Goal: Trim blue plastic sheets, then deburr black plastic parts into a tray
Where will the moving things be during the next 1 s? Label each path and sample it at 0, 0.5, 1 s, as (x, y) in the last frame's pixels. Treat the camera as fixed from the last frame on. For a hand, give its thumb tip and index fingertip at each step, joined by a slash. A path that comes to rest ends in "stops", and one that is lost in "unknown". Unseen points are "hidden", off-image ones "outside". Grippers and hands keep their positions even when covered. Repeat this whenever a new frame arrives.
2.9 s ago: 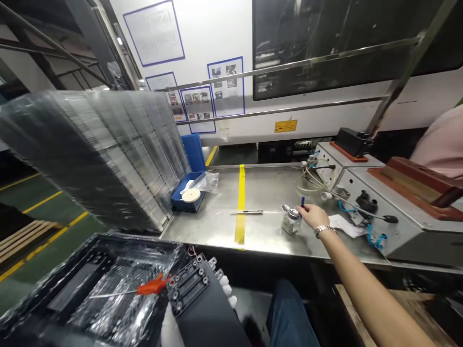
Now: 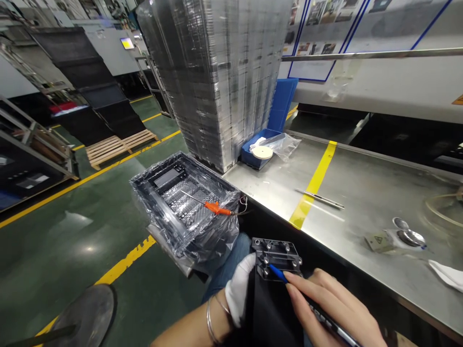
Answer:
blue marker pen: (313, 307) (307, 312) (334, 322)
right hand: (293, 291)/(285, 281) (288, 299)/(279, 288) (313, 301)/(305, 289)

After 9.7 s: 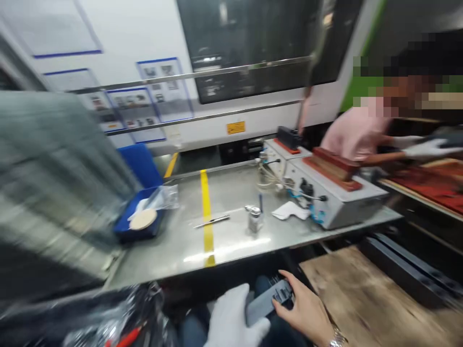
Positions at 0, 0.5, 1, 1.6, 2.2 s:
black plastic housing: (266, 302) outside outside outside outside
slim metal utility knife: (213, 221) (207, 229) (231, 258) outside outside
left hand: (258, 322)/(245, 288) outside/(176, 325) (154, 333)/(167, 325) unknown
right hand: (276, 304)/(275, 275) (212, 228)/(210, 230) (234, 263)/(238, 262) outside outside

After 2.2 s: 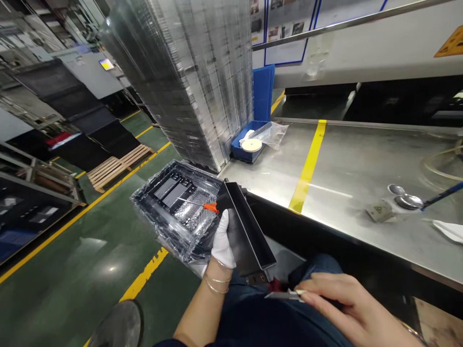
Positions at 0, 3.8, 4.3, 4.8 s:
black plastic housing: (246, 233) (267, 259) (268, 255) (270, 252)
slim metal utility knife: (291, 295) (288, 240) (287, 236) (297, 234)
left hand: (225, 214)/(237, 212) (235, 233)/(254, 232) unknown
right hand: (299, 289)/(291, 297) (301, 256)/(289, 244) (297, 248)/(286, 233) (312, 250)/(297, 233)

